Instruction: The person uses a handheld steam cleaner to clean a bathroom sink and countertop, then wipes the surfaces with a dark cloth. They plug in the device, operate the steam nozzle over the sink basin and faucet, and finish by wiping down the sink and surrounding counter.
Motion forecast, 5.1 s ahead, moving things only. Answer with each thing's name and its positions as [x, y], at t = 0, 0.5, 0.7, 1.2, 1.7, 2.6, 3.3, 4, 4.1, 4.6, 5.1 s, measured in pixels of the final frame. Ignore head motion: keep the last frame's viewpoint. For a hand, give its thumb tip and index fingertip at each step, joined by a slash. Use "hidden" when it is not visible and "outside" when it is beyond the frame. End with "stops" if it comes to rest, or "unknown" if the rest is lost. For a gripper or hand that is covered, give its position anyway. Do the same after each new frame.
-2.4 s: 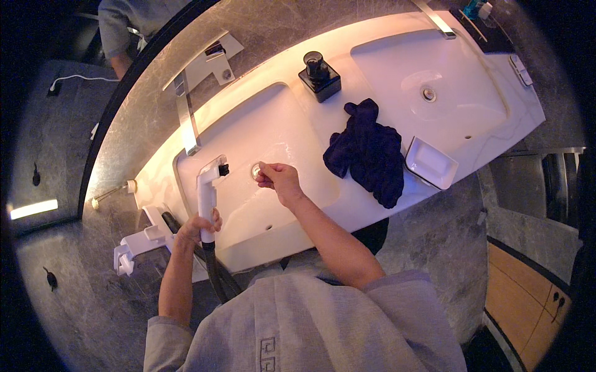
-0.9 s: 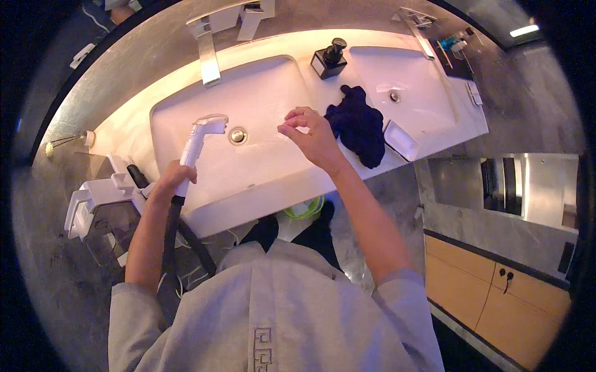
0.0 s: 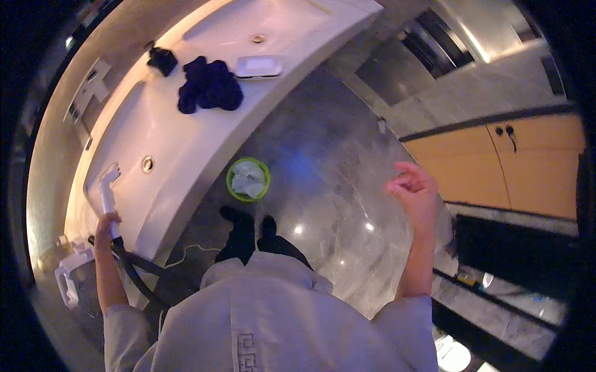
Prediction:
white steam nozzle with black hose: [107, 195] [106, 196] [109, 186] [105, 181] [108, 177] [115, 192] [124, 188] [128, 189] [129, 189] [129, 186] [132, 184]
left hand: [113, 214]/[117, 215] [112, 208]/[119, 209] [119, 198]/[125, 200] [130, 184]/[134, 186] [115, 193]/[120, 193] [126, 213]/[126, 214] [133, 209]/[133, 211] [133, 208]/[133, 209] [134, 208]/[134, 209] [136, 202]/[136, 205] [142, 198]/[141, 201]
right hand: [390, 185]/[395, 166] [424, 223]/[427, 208] [443, 254]/[448, 239] [421, 363]/[430, 365] [395, 354]/[404, 354] [298, 189]/[299, 178] [278, 150]/[284, 138] [143, 154]/[141, 150] [142, 166]/[143, 161] [128, 189]/[142, 191] [122, 192]/[129, 203]

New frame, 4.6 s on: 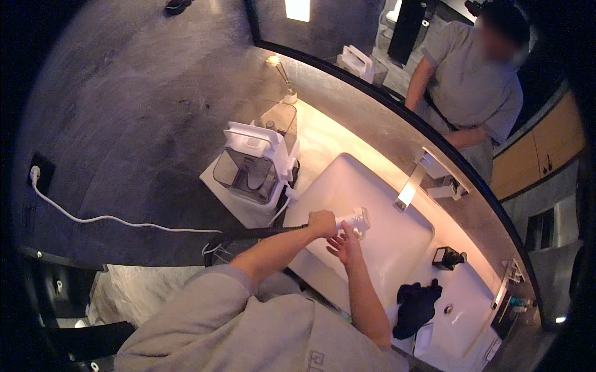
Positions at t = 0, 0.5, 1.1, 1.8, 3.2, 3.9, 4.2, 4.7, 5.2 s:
white steam nozzle with black hose: [346, 221] [348, 226] [342, 222] [339, 219] [335, 211] [332, 207] [321, 203] [301, 196] [298, 199]
left hand: [330, 230]/[326, 226] [333, 235]/[329, 230] [326, 230]/[324, 225] [323, 228]/[320, 222] [321, 221]/[318, 216] [315, 220]/[313, 215] [302, 217]/[301, 210] [287, 212]/[286, 207] [288, 210]/[289, 206]
right hand: [345, 224]/[338, 230] [342, 216]/[329, 218] [363, 229]/[354, 231] [395, 227]/[388, 228] [378, 215]/[382, 211] [405, 206]/[414, 200] [443, 293]/[443, 289] [509, 282]/[508, 278] [480, 310]/[477, 309]

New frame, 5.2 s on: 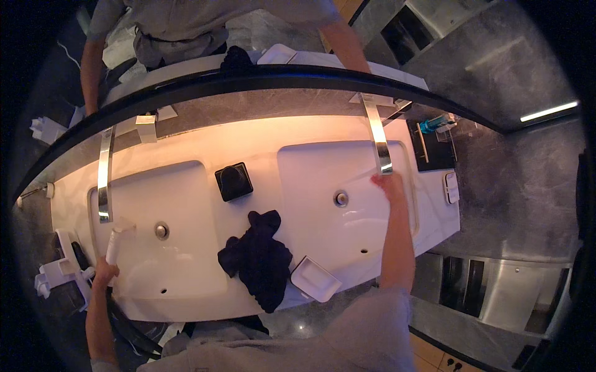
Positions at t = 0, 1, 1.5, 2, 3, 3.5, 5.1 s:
right hand: [390, 169]/[384, 169] [378, 196]/[382, 193] [383, 192]/[386, 185] [388, 174]/[384, 177] [390, 179]/[392, 184] [397, 123]/[401, 120] [371, 236]/[375, 228]

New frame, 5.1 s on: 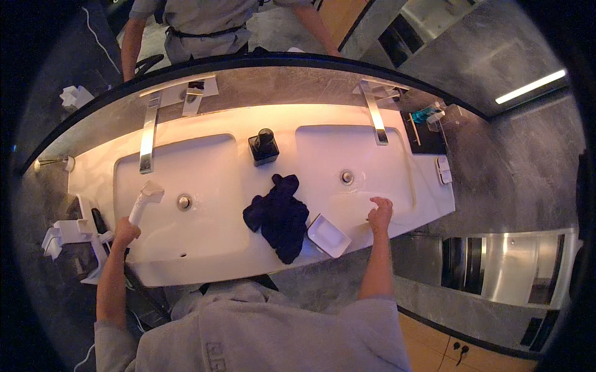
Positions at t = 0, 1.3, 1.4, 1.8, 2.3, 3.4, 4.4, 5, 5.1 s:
white steam nozzle with black hose: [139, 209] [150, 202] [146, 204] [147, 206] [148, 209] [158, 224] [154, 233] [147, 239] [149, 243]
left hand: [136, 231]/[134, 228] [149, 224]/[144, 220] [148, 226]/[142, 222] [145, 226]/[141, 223] [145, 230]/[141, 228] [58, 311]/[53, 309] unknown
right hand: [372, 207]/[374, 200] [137, 218]/[140, 220] [136, 219]/[139, 221] [135, 218]/[139, 220] [136, 220]/[138, 225] [154, 215]/[156, 215] [148, 231]/[152, 226] [144, 238]/[145, 233] [146, 244]/[144, 237]

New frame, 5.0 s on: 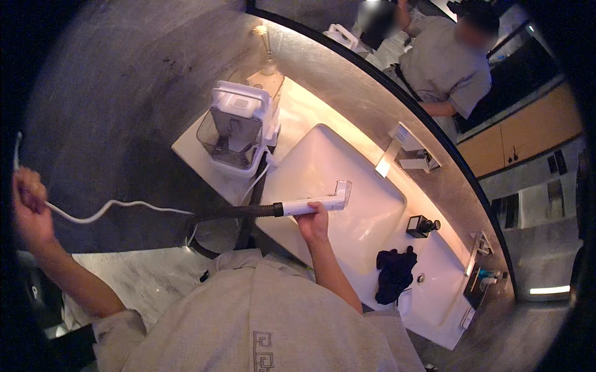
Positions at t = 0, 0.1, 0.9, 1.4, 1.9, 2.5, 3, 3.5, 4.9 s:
white steam nozzle with black hose: [309, 206] [308, 209] [312, 218] [313, 215] [307, 212] [242, 173] [176, 89] [227, 76] [249, 47]
white steam cleaner body with clear tanks: [238, 123] [238, 123] [238, 123] [238, 123] [238, 123] [238, 123] [238, 123] [245, 115] [253, 117]
white power cord with plug: hidden [76, 147] [261, 229] [261, 230] [252, 227] [170, 182] [127, 120] [170, 139] [196, 43]
right hand: [311, 203]/[309, 199] [308, 208]/[307, 201] [320, 211]/[312, 208] [319, 202]/[310, 208] [315, 198]/[306, 204] [223, 211]/[223, 159] [237, 158]/[236, 150] [239, 160]/[242, 160] [255, 167]/[258, 168]

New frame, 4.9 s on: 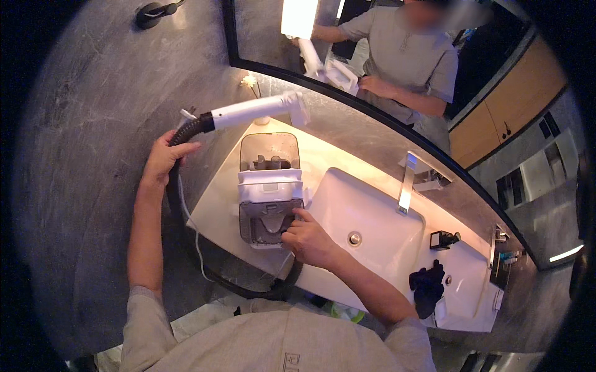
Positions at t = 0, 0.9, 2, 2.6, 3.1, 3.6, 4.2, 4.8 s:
white steam nozzle with black hose: [250, 111] [252, 159] [250, 156] [250, 156] hidden hidden hidden hidden
white steam cleaner body with clear tanks: [271, 186] [270, 190] [295, 196] [319, 200] [313, 202] [309, 211] [316, 218] [320, 217]
white power cord with plug: [187, 117] [231, 285] [231, 285] [231, 285] hidden hidden hidden hidden
left hand: [199, 144]/[193, 136] [225, 179]/[219, 161] [244, 216]/[259, 195] [262, 212]/[259, 194] [262, 210]/[254, 196] [285, 219]/[275, 196] [298, 226]/[289, 196] [310, 225]/[300, 195]
right hand: [289, 242]/[294, 243] [278, 246]/[275, 242] [308, 254]/[307, 252] [354, 226]/[370, 206] [358, 209]/[353, 205] [330, 220]/[334, 211] [339, 229]/[329, 222] [337, 232]/[323, 228]

